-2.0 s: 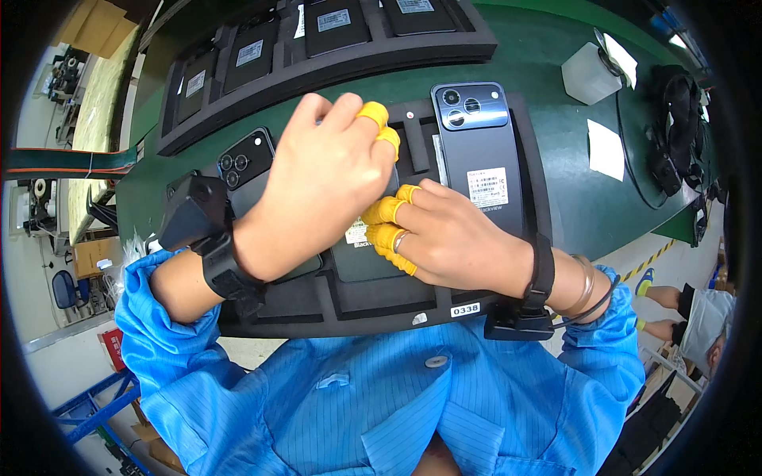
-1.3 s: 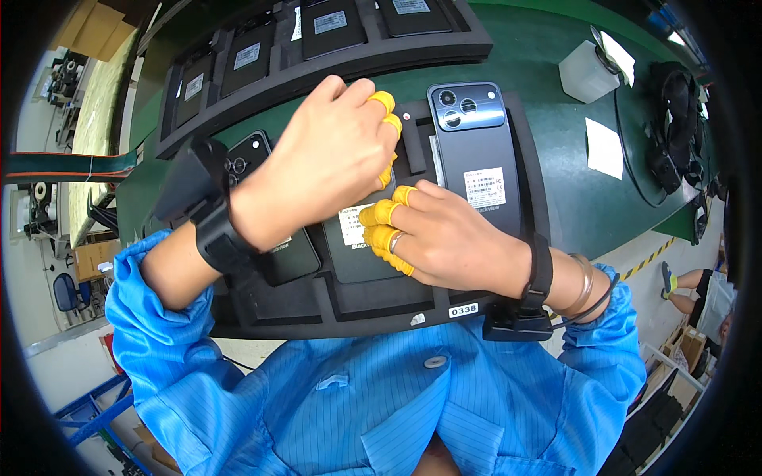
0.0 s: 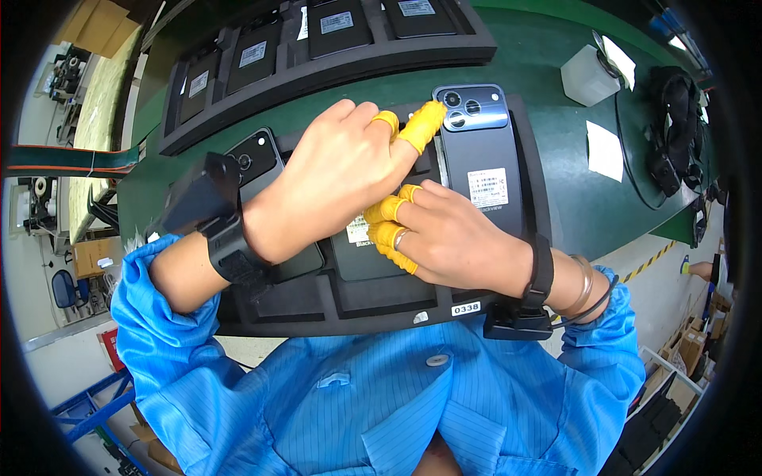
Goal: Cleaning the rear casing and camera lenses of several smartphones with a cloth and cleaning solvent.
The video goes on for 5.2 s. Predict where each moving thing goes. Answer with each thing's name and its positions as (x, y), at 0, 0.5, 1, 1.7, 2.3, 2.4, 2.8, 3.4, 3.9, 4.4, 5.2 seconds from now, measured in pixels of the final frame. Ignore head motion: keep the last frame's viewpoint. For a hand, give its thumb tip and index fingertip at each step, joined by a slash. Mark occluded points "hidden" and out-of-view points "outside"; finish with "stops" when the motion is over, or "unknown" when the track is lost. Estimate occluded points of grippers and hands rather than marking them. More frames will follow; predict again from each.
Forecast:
left hand: (380, 164)/(393, 137) (365, 128)/(388, 56) (376, 139)/(367, 95) (378, 155)/(375, 146) (377, 154)/(375, 145) (375, 148)/(373, 136) (358, 129)/(353, 115) (370, 141)/(357, 123) (354, 133)/(348, 115) (109, 133)/(94, 106) (72, 278)/(66, 259)

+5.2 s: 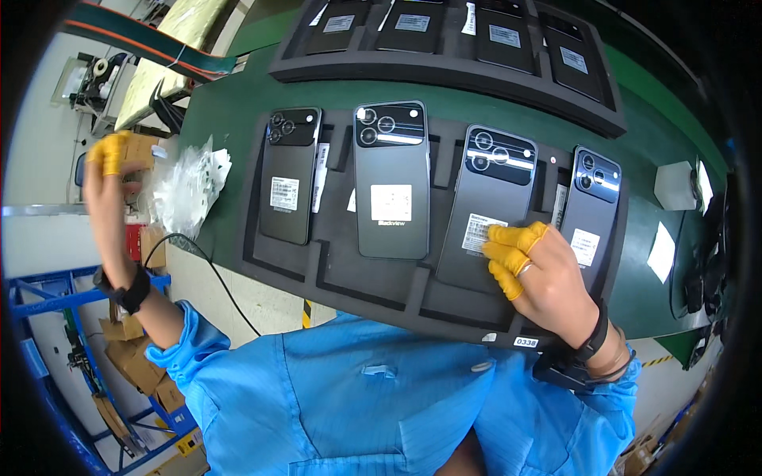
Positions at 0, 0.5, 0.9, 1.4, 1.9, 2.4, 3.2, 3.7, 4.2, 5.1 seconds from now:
left hand: (112, 160)/(112, 139) (609, 116)/(633, 56) (603, 172)/(607, 144) (606, 178)/(601, 139) (603, 171)/(601, 138) (607, 189)/(612, 170) (603, 191)/(611, 178) (637, 172)/(632, 153) (601, 184)/(615, 173) (633, 166)/(624, 140)
right hand: (496, 270)/(490, 250) (541, 263)/(555, 250) (549, 261)/(561, 251) stops

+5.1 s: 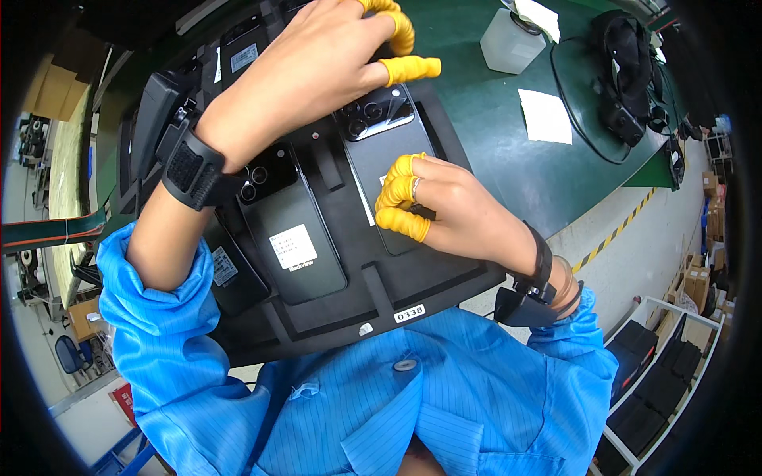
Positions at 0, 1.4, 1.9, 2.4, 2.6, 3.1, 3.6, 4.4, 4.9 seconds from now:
left hand: (409, 67)/(385, 52) (103, 341)/(90, 327) (123, 404)/(122, 384) (379, 410)/(362, 381) (392, 394)/(380, 370) (352, 387)/(353, 383) (321, 379)/(334, 380) (222, 410)/(224, 401) (121, 401)/(112, 381)
right hand: (383, 223)/(393, 207) (435, 184)/(436, 178) (458, 162)/(455, 155) (520, 95)/(508, 84) (516, 91)/(505, 78) (545, 90)/(534, 75) (542, 80)/(533, 63) (537, 75)/(526, 60) (534, 96)/(521, 80)

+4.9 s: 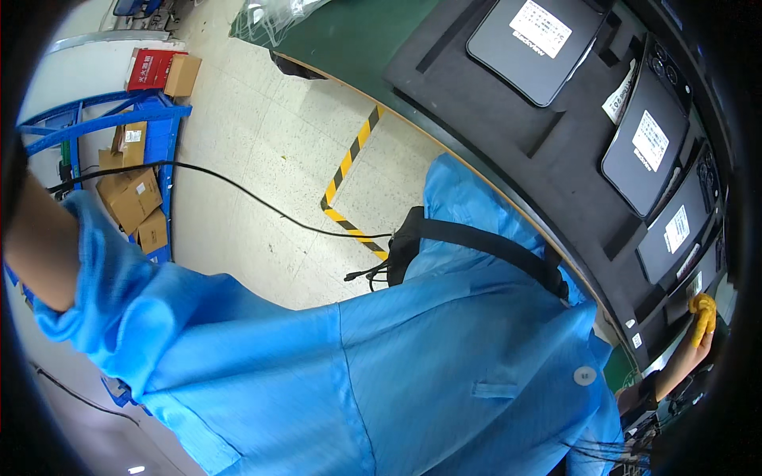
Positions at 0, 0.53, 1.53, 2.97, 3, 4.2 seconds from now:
left hand: outside (384, 262)/(396, 246) (399, 261)/(407, 238) (340, 235)/(353, 229) (340, 235)/(354, 229) (287, 278)/(289, 277)
right hand: (700, 319)/(705, 303) (695, 355)/(700, 342) (697, 344)/(703, 331) (707, 341)/(709, 327) (706, 342)/(708, 328) (697, 352)/(704, 339)

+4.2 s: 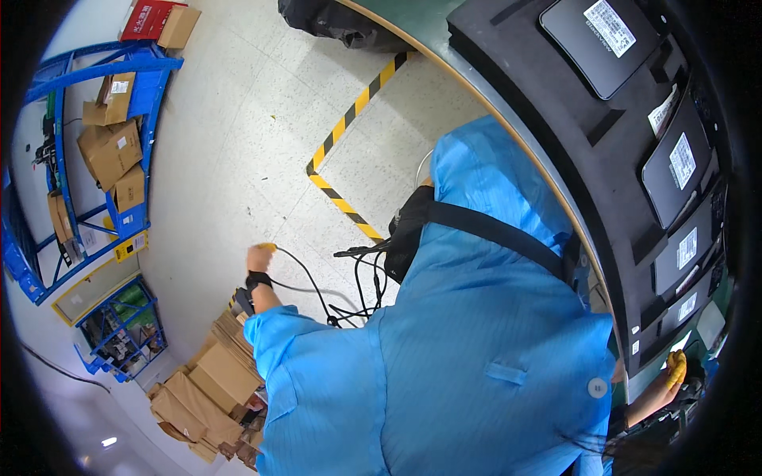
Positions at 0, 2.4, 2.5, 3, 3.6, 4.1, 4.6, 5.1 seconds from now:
right hand: (676, 364)/(682, 353) (680, 330)/(687, 323) (684, 315)/(694, 310) (681, 303)/(692, 296) (689, 354)/(699, 361) unknown

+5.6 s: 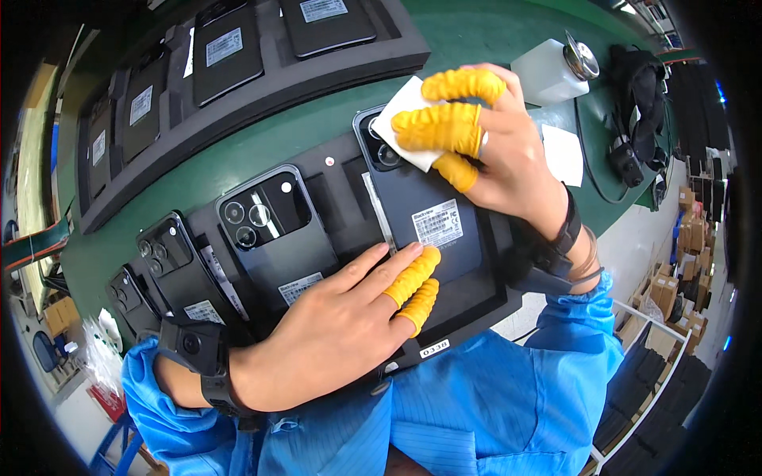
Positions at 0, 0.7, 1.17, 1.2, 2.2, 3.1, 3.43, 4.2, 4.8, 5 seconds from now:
white cleaning cloth: (407, 123) (542, 103) (445, 83) (429, 88) (471, 74) (438, 74) (369, 136) (387, 135) (491, 85) (440, 106)
left hand: (392, 329)/(408, 304) (395, 328)/(418, 299) (395, 326)/(418, 297) stops
right hand: (429, 152)/(411, 135) (547, 104)/(535, 72) (454, 87)/(445, 63) (444, 92)/(431, 69) (479, 75)/(471, 51) (460, 75)/(448, 52) (389, 129)/(374, 118) (418, 115)/(397, 100) (493, 81)/(482, 62) (457, 94)/(440, 72)

